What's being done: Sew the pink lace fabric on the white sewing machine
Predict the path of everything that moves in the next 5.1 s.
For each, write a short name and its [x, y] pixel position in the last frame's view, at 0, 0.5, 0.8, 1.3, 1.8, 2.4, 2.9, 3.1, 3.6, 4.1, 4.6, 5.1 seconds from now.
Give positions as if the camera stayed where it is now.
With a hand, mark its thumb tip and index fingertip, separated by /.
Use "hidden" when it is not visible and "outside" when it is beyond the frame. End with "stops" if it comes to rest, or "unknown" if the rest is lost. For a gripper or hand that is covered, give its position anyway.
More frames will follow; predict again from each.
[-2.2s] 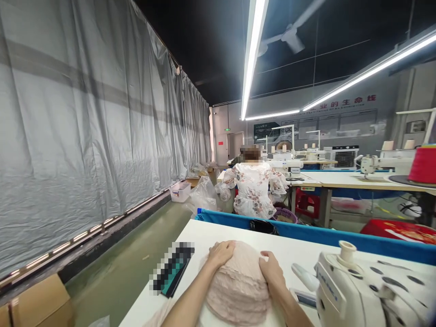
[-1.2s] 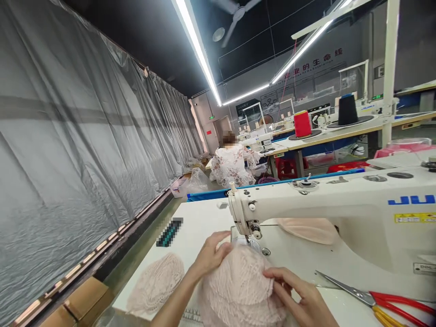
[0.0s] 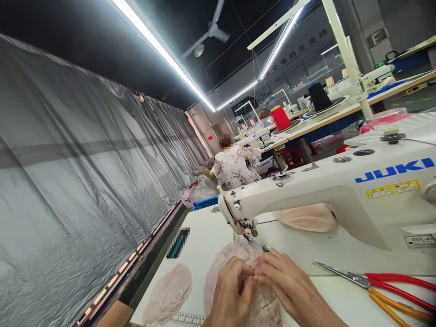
left hand: [253, 283]/[255, 281] [245, 286]/[264, 296] [246, 291]/[261, 294] [247, 284]/[262, 297] [253, 302]/[260, 292] [255, 308]/[261, 306] [244, 293]/[256, 288] [239, 284]/[254, 287] [234, 275]/[242, 281] [235, 293]/[255, 296] [245, 310]/[250, 296] [233, 280]/[242, 288]
right hand: [263, 268]/[263, 281] [278, 294]/[263, 297] [273, 282]/[269, 296] [284, 297]/[267, 293] [269, 278]/[262, 289] [265, 305]/[254, 307] unknown

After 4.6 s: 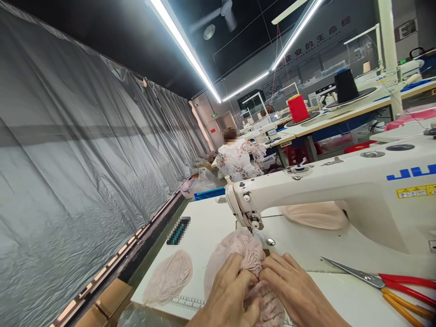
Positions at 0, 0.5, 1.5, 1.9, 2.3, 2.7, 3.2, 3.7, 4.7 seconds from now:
large stack of pink lace fabric: [247, 275] [246, 279] [246, 280] [246, 281] [243, 281] [240, 281] [241, 282] [238, 272] [240, 277]
left hand: [251, 300]/[257, 287] [240, 271]/[250, 279] [243, 288]/[262, 287] [245, 277]/[250, 281] [234, 285]/[256, 293] [247, 297]/[251, 288] [237, 278]/[250, 288] [257, 296]/[250, 281] [239, 269]/[238, 278]
right hand: [268, 275]/[265, 289] [270, 285]/[264, 290] [273, 287]/[269, 299] [271, 279]/[261, 281] [265, 291]/[254, 295] [256, 281]/[252, 288] [268, 291]/[266, 301] [258, 275]/[255, 282] [284, 308]/[271, 306]

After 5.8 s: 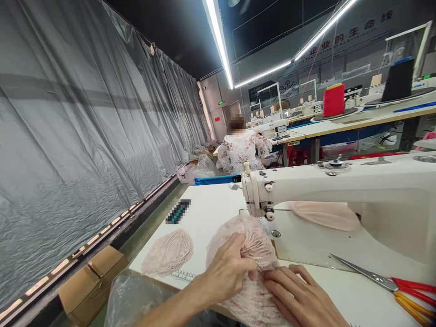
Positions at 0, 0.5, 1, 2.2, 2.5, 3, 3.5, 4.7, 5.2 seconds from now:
large stack of pink lace fabric: [248, 266] [246, 268] [243, 268] [241, 269] [242, 269] [240, 268] [241, 269] [240, 268] [238, 266]
left hand: [241, 263]/[254, 277] [253, 275]/[253, 274] [242, 271]/[258, 287] [247, 273]/[255, 285] [246, 281]/[268, 284] [242, 265]/[251, 265] [242, 278]/[259, 286] [239, 278]/[257, 283] [252, 273]/[247, 266]
right hand: [273, 290]/[264, 289] [274, 275]/[262, 273] [272, 302]/[261, 300] [270, 309]/[260, 307] [279, 304]/[261, 292] [264, 298]/[260, 290] [276, 303]/[261, 298] [275, 306]/[269, 313] [269, 272]/[261, 273]

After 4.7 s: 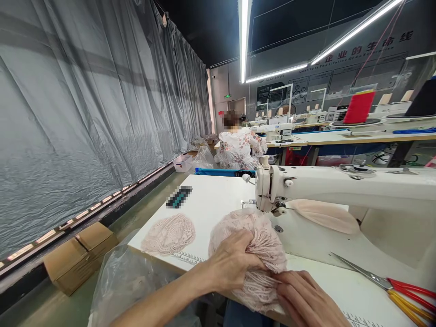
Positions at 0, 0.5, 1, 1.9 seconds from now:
left hand: [248, 265]/[266, 271] [260, 261]/[256, 255] [246, 259]/[256, 274] [248, 261]/[257, 271]
right hand: [286, 293]/[277, 299] [283, 263]/[273, 262] unknown

